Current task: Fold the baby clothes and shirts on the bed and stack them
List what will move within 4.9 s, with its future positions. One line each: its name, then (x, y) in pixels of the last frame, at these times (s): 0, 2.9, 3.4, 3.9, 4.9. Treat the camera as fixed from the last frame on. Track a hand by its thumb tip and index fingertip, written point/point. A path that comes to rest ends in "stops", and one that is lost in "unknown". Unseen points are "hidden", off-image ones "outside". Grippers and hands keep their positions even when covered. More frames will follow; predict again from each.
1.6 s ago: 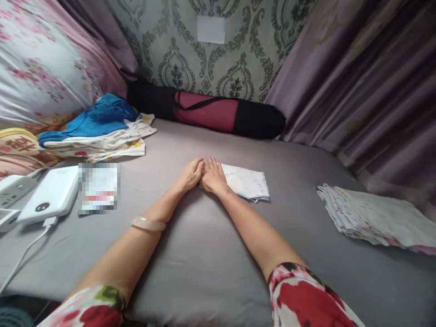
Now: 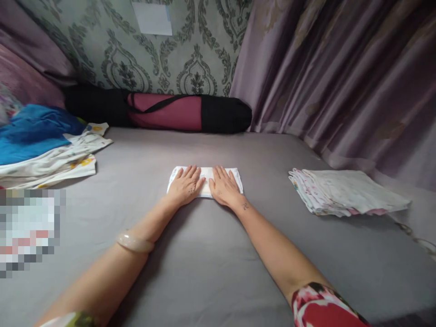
folded white cloth with blue trim: (206, 182) (208, 183) (289, 183) (383, 182) (351, 188)
left hand: (203, 180)/(200, 170) (186, 170)/(177, 172) unknown
right hand: (211, 179)/(214, 168) (236, 185)/(236, 186) unknown

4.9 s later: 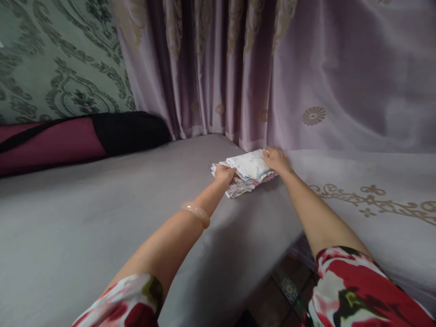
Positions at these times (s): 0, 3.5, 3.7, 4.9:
right hand: (265, 152)/(266, 151) (137, 230)/(132, 221) stops

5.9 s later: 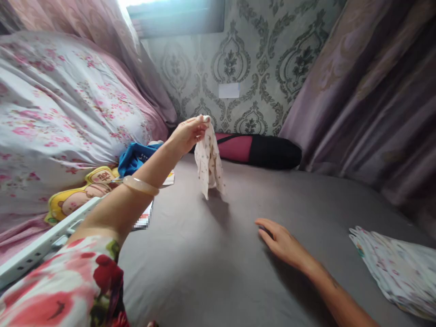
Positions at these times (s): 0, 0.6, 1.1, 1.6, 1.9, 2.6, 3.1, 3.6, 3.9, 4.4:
white printed long-sleeved baby shirt: (209, 159) (240, 185) (236, 190) (244, 193) (248, 206) (250, 230) (247, 228) stops
left hand: (205, 113)/(207, 120) (256, 149)/(256, 155) (238, 160)/(237, 166) (241, 181)/(244, 177) (222, 156)/(226, 154) (237, 181)/(235, 184) (235, 180)/(234, 184) stops
right hand: (262, 234)/(254, 224) (244, 187)/(243, 185) (243, 187)/(246, 177) (258, 176)/(252, 177) (303, 170)/(293, 171) (279, 193)/(278, 192) (279, 191)/(277, 193) (274, 186)/(276, 189) stops

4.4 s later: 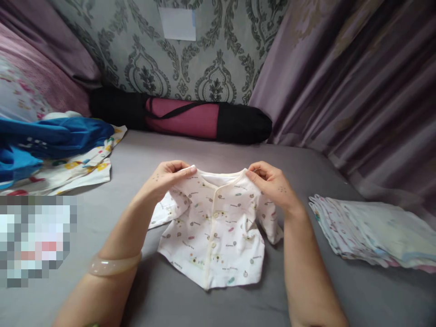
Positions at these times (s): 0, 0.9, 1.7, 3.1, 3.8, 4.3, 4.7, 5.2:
white printed long-sleeved baby shirt: (215, 227) (214, 225) (216, 204) (231, 197) (239, 202) outside (207, 242) (211, 211)
left hand: (197, 171)/(192, 175) (194, 169)/(192, 172) (185, 145)/(185, 143) (201, 112)/(197, 117) (158, 114)/(167, 112) (178, 198)/(170, 197) (189, 188)/(187, 191) (194, 170)/(191, 173)
right hand: (246, 173)/(247, 175) (247, 179)/(246, 182) (274, 161)/(270, 160) (289, 147)/(281, 146) (375, 165)/(327, 147) unknown

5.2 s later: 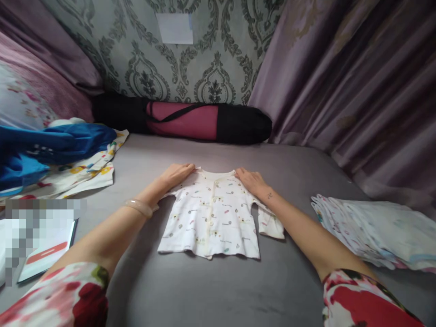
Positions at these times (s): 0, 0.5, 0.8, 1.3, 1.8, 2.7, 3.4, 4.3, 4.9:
white printed long-sleeved baby shirt: (212, 213) (211, 212) (209, 212) (211, 205) (208, 204) stops
left hand: (194, 172)/(192, 174) (204, 169)/(200, 172) (203, 170)/(201, 168) (243, 184)/(248, 184) (248, 187)/(249, 182) (255, 201)/(253, 185) stops
right hand: (236, 176)/(237, 177) (232, 173)/(231, 172) (238, 169)/(235, 170) (267, 215)/(274, 215) (295, 203)/(288, 201) (278, 189)/(276, 191) (290, 196)/(292, 196) unknown

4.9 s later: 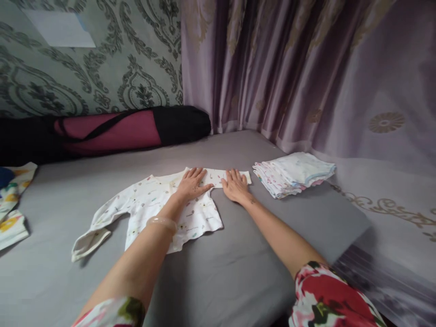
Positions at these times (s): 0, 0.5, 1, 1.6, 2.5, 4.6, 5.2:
white printed long-sleeved baby shirt: (173, 209) (178, 206) (178, 206) (181, 204) stops
left hand: (211, 185)/(207, 171) (207, 184)/(200, 170) (78, 222)/(79, 225) (103, 207)/(91, 214) (56, 217)/(56, 217) (128, 240)/(124, 250) (129, 241)/(124, 243)
right hand: (222, 179)/(226, 171) (236, 177)/(240, 172) (179, 181)/(171, 174) (129, 196)/(132, 185) (127, 197)/(132, 184) (142, 200)/(138, 198) (134, 216)/(127, 207)

